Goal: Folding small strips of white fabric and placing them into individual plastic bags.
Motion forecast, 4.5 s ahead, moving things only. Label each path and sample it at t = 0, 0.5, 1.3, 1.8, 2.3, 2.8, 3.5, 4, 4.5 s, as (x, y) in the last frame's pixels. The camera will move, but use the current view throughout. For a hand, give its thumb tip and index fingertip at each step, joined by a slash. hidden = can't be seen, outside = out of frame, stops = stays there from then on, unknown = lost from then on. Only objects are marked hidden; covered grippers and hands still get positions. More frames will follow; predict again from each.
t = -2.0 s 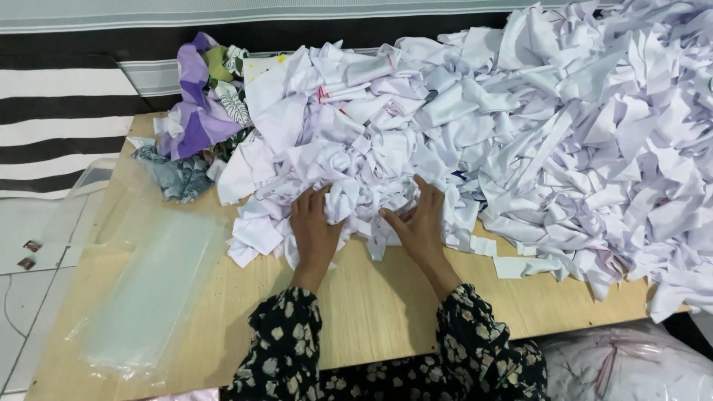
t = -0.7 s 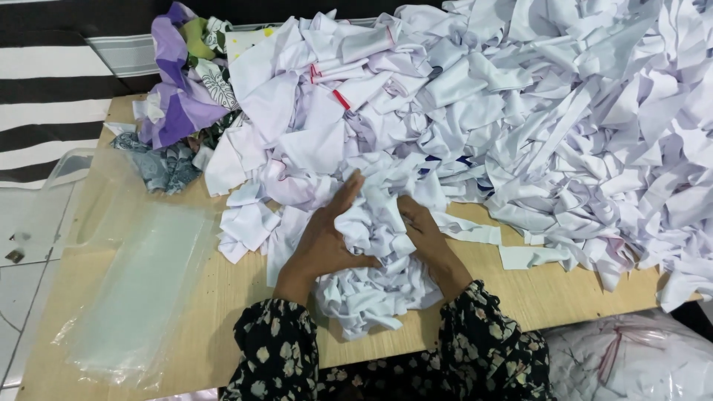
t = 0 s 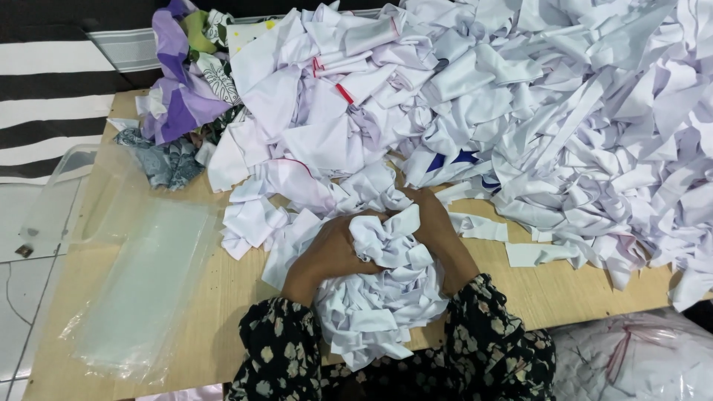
bunch of white fabric scraps: (379, 276) (373, 245) (357, 221) (349, 200) (366, 195) (367, 190) (345, 201) hidden hidden
left hand: (383, 268)/(385, 224) (357, 208)/(350, 175) (343, 158)/(288, 133) (328, 150)/(311, 144) (359, 195)/(352, 156) (376, 222)/(372, 214) (323, 190)/(300, 175) (305, 179)/(285, 166) (340, 188)/(335, 185)
right hand: (390, 218)/(397, 191) (396, 214)/(390, 204) (359, 233)/(362, 162) (355, 209)/(366, 139) (379, 175)/(390, 147) (407, 185)/(395, 136) (361, 194)/(362, 184) (419, 143)/(417, 143) (374, 188)/(370, 155)

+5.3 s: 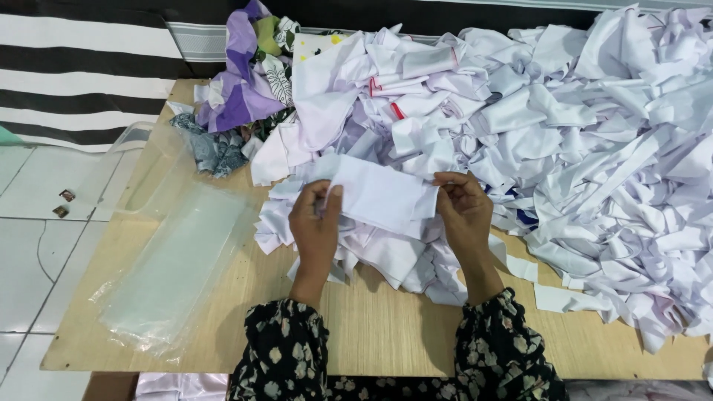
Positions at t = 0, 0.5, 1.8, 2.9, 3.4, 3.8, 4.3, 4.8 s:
left hand: (337, 188)/(334, 186) (327, 188)/(334, 184) (350, 191)/(348, 182) (353, 200)/(357, 211) (338, 192)/(344, 185) (311, 187)/(310, 175) (350, 188)/(334, 159) (411, 253)/(412, 214)
right hand: (436, 192)/(436, 177) (361, 235)/(363, 216) (461, 173)/(460, 178) (418, 195)/(420, 188) (379, 230)/(392, 194) (432, 199)/(425, 196) (374, 238)/(367, 207) (441, 179)/(443, 165)

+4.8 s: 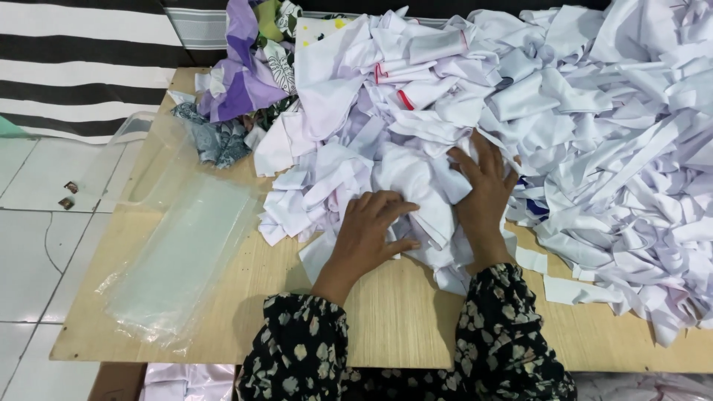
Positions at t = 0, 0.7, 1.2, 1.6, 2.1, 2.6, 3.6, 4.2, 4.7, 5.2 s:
layered white fabric strips: (414, 189) (419, 201) (390, 181) (390, 192) (399, 203) (379, 225) (375, 259) (397, 298) (386, 311) (386, 311)
left hand: (417, 245)/(419, 206) (398, 206)/(398, 182) (364, 194)/(355, 163) (374, 192)/(368, 163) (361, 186)/(363, 186) (386, 207)/(382, 202) (328, 238)/(326, 231) (362, 278)/(367, 250) (371, 257)/(367, 226) (333, 257)/(334, 234)
right hand: (449, 170)/(451, 155) (533, 167)/(553, 150) (379, 234)/(405, 192) (424, 191)/(420, 189) (443, 178)/(440, 171) (379, 232)/(395, 183) (446, 263)/(433, 249) (431, 293)/(443, 250) (403, 265)/(405, 223) (418, 272)/(416, 238)

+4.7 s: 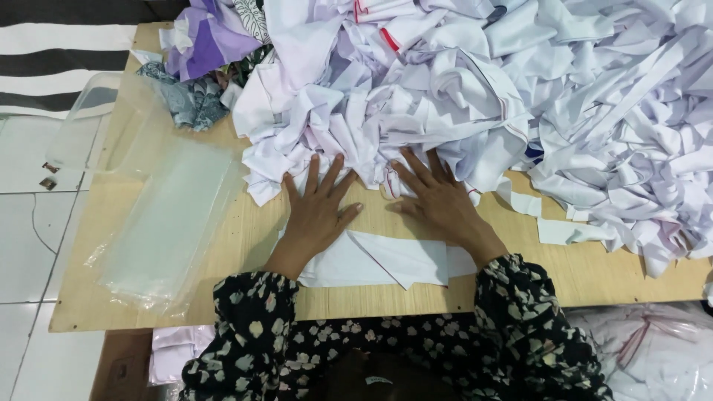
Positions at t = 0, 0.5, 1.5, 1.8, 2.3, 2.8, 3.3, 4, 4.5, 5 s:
layered white fabric strips: (379, 260) (379, 260) (372, 239) (377, 246) (381, 246) (369, 247) (372, 252) (379, 251) stops
left hand: (359, 203)/(353, 171) (319, 204)/(317, 181) (298, 244)/(286, 228) (294, 253)/(284, 234) (298, 255)/(286, 242) (294, 254)/(292, 250) (297, 265)/(293, 232) (302, 265)/(296, 243) (304, 256)/(303, 253) (299, 270)/(296, 259)
right hand: (393, 208)/(394, 165) (408, 214)/(405, 179) (469, 246)/(485, 228) (480, 245)/(488, 245) (486, 233)/(491, 228) (414, 227)/(422, 215) (422, 312)/(426, 311) (444, 251)/(447, 230) (442, 241)/(447, 237) (451, 255)/(459, 250)

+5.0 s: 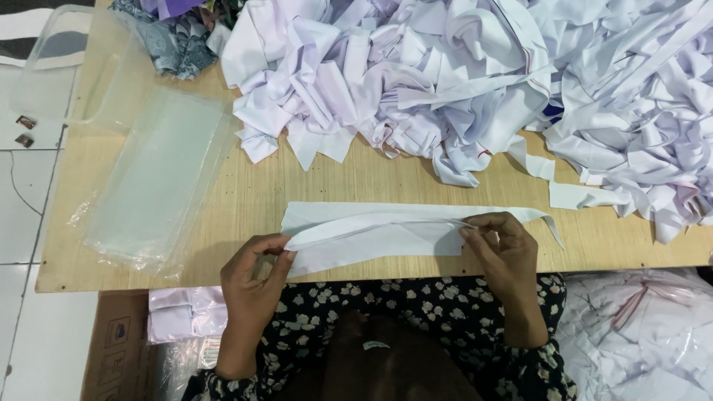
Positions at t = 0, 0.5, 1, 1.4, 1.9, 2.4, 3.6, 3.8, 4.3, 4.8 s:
left hand: (291, 249)/(286, 238) (299, 237)/(286, 212) (287, 236)/(281, 214) (308, 244)/(302, 214) (349, 261)/(330, 215) stops
right hand: (460, 231)/(469, 225) (443, 221)/(457, 204) (451, 213)/(458, 198) (437, 214)/(447, 193) (347, 309)/(353, 234) (453, 227)/(467, 198) (447, 213)/(455, 200) (446, 212)/(451, 203) (448, 213)/(451, 195) (447, 212)/(451, 206)

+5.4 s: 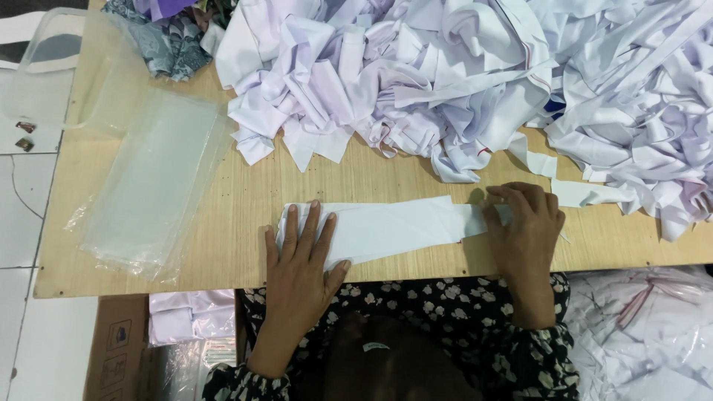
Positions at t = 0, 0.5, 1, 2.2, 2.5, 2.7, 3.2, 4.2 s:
layered white fabric strips: (379, 228) (379, 227) (340, 228) (334, 237) (338, 237) (334, 232) (335, 233) (335, 253)
left hand: (350, 261)/(330, 216) (330, 255)/(296, 204) (288, 247)/(287, 211) (282, 243)/(265, 222) (289, 239)/(278, 239) (293, 201)/(283, 201) (325, 283)/(313, 259) (331, 307)/(325, 296)
right hand: (484, 210)/(491, 192) (502, 218)/(509, 216) (314, 251)/(311, 242) (397, 225)/(381, 230) (388, 232)/(384, 234) (372, 262)/(371, 261) (371, 285)/(361, 267) (355, 304)/(350, 284)

